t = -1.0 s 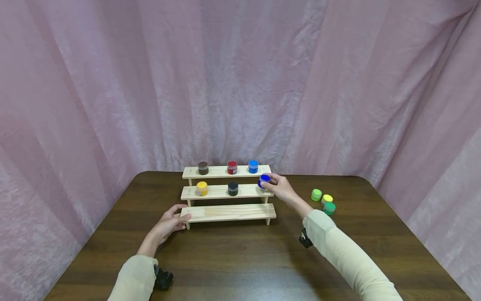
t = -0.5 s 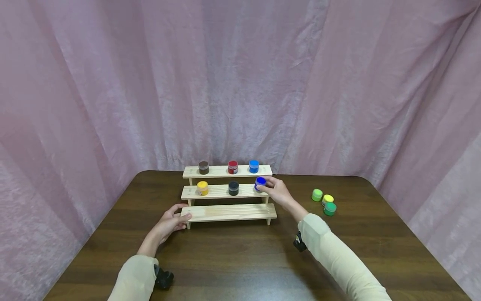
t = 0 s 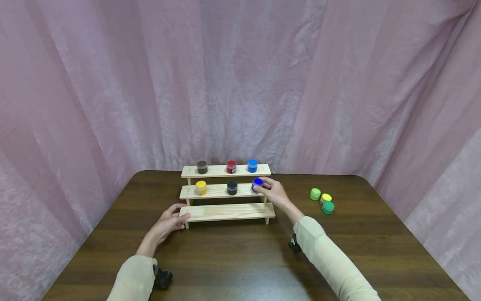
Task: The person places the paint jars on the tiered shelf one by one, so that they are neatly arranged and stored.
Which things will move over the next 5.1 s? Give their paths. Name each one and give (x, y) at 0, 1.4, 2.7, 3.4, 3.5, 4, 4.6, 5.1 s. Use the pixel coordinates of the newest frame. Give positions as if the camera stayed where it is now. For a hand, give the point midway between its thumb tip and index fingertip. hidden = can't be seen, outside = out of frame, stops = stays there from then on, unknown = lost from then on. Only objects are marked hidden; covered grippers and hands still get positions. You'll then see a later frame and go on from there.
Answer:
right hand: (253, 182) (256, 182) (317, 183) (335, 196) (334, 197) (328, 202) (326, 206) (325, 207)

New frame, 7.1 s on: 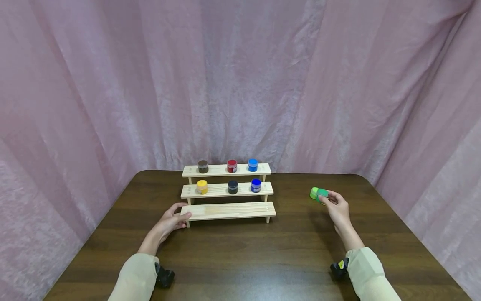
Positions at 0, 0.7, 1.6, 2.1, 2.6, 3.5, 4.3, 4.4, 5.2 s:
dark green paint jar: (322, 195) (310, 188) (288, 186) (273, 189) (267, 190) (251, 195) (234, 197) (231, 197) (216, 200)
right hand: (320, 193) (308, 186) (286, 184) (271, 187) (265, 188) (249, 194) (232, 195) (230, 195) (214, 198)

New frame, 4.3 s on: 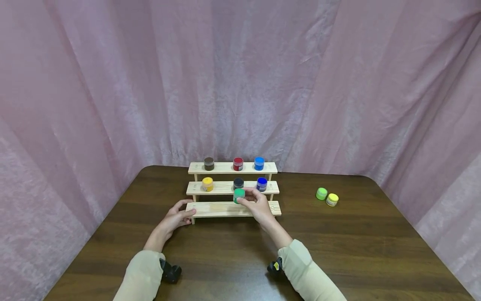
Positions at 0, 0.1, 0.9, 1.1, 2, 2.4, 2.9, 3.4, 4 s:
dark green paint jar: (239, 196) (237, 195) (221, 198) (216, 199) (209, 205) stops
right hand: (237, 194) (235, 194) (219, 196) (215, 197) (206, 203) (207, 204) (207, 205) (211, 205) (228, 201)

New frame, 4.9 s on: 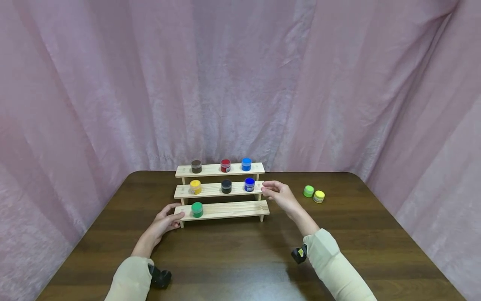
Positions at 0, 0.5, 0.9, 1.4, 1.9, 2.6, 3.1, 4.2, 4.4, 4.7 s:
right hand: (260, 186) (276, 189) (287, 192) (302, 188) (312, 189) (319, 189) (317, 193) (316, 197) stops

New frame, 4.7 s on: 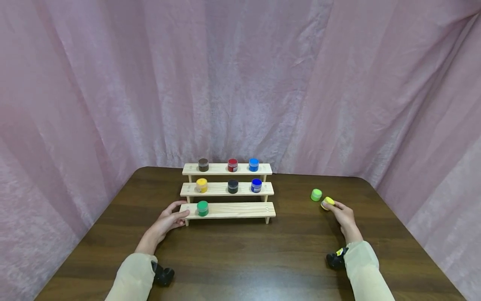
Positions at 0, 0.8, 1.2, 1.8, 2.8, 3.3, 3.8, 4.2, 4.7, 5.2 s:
lemon yellow paint jar: (328, 203) (325, 202) (321, 197) (310, 192) (277, 193) (260, 200) (248, 204) (239, 206) (235, 205) (234, 207)
right hand: (324, 202) (320, 200) (316, 196) (306, 189) (273, 194) (256, 202) (243, 206) (235, 207) (231, 206) (230, 206)

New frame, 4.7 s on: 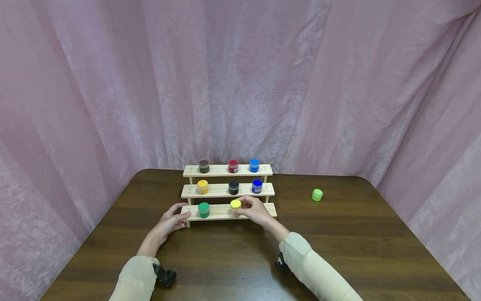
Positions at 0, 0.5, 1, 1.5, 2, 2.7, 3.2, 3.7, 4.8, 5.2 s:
right hand: (232, 207) (231, 207) (230, 208) (232, 207) (244, 203) (275, 203) (303, 196) (317, 190) stops

